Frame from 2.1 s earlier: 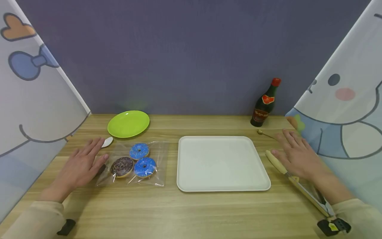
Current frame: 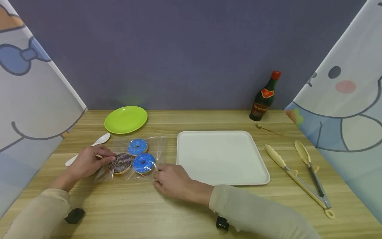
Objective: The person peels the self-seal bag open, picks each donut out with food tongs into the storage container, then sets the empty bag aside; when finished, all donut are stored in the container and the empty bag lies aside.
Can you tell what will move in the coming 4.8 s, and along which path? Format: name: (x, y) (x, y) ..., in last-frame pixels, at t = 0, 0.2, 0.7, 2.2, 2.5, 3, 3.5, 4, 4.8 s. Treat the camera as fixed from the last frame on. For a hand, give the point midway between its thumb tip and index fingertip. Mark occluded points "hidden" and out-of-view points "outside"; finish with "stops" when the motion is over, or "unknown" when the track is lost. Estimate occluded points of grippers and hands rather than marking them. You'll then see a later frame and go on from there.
right hand: (155, 187) (155, 186) (155, 184) (167, 177) (161, 173) (157, 171) (160, 168) (166, 165) (165, 161)

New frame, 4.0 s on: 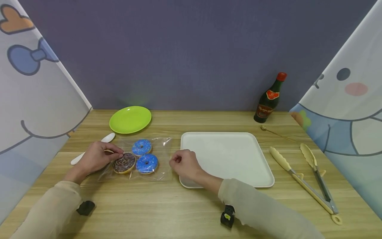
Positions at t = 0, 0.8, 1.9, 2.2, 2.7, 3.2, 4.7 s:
right hand: (170, 166) (168, 162) (168, 153) (171, 153) (169, 152) (166, 147) (179, 157)

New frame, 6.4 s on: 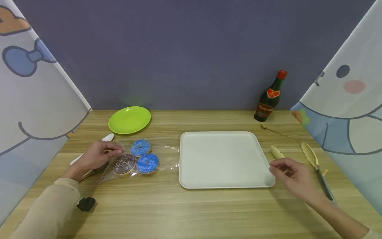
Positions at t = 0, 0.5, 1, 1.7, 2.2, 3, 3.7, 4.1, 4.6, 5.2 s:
yellow-tipped food tongs: (309, 174) (309, 174) (308, 175) (311, 173) (304, 166) (245, 160) (206, 158) (200, 159) (192, 160) (185, 161)
right hand: (275, 170) (313, 171) (321, 184) (322, 182) (311, 178) (252, 167) (212, 164) (205, 164) (197, 164) (191, 165)

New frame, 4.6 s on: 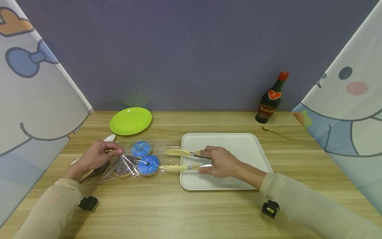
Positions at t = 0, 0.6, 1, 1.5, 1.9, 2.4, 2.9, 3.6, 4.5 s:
yellow-tipped food tongs: (193, 161) (186, 163) (184, 164) (183, 164) (183, 165) (190, 163) (201, 163) (222, 159) (224, 154)
deep blue sprinkled donut: (148, 165) (148, 165) (148, 165) (147, 167) (147, 166) (154, 161) (164, 157) (188, 149) (194, 140)
right hand: (198, 165) (192, 166) (189, 166) (189, 167) (190, 168) (196, 168) (207, 168) (229, 165) (231, 159)

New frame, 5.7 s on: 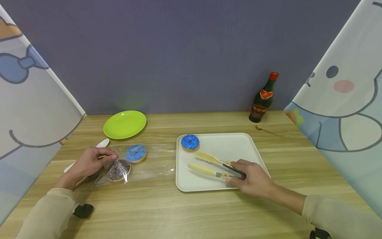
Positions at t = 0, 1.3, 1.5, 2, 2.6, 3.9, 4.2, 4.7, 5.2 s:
yellow-tipped food tongs: (221, 169) (176, 163) (172, 161) (167, 161) (166, 161) (186, 168) (198, 169) (221, 174) (240, 172)
light blue sprinkled donut: (136, 153) (136, 153) (136, 153) (136, 153) (136, 154) (152, 160) (164, 159) (185, 162) (206, 157)
right hand: (229, 176) (181, 168) (176, 166) (170, 164) (169, 165) (192, 175) (204, 175) (228, 182) (248, 180)

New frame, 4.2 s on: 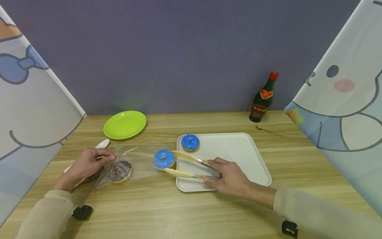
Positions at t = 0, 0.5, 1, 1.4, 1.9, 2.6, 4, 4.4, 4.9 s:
yellow-tipped food tongs: (199, 169) (221, 175) (240, 172) (244, 164) (242, 157) (240, 155) (224, 173) (205, 170) (192, 166)
light blue sprinkled donut: (164, 159) (186, 162) (206, 157) (212, 148) (214, 142) stops
right hand: (204, 175) (229, 182) (249, 180) (253, 172) (252, 165) (250, 163) (231, 181) (211, 176) (198, 171)

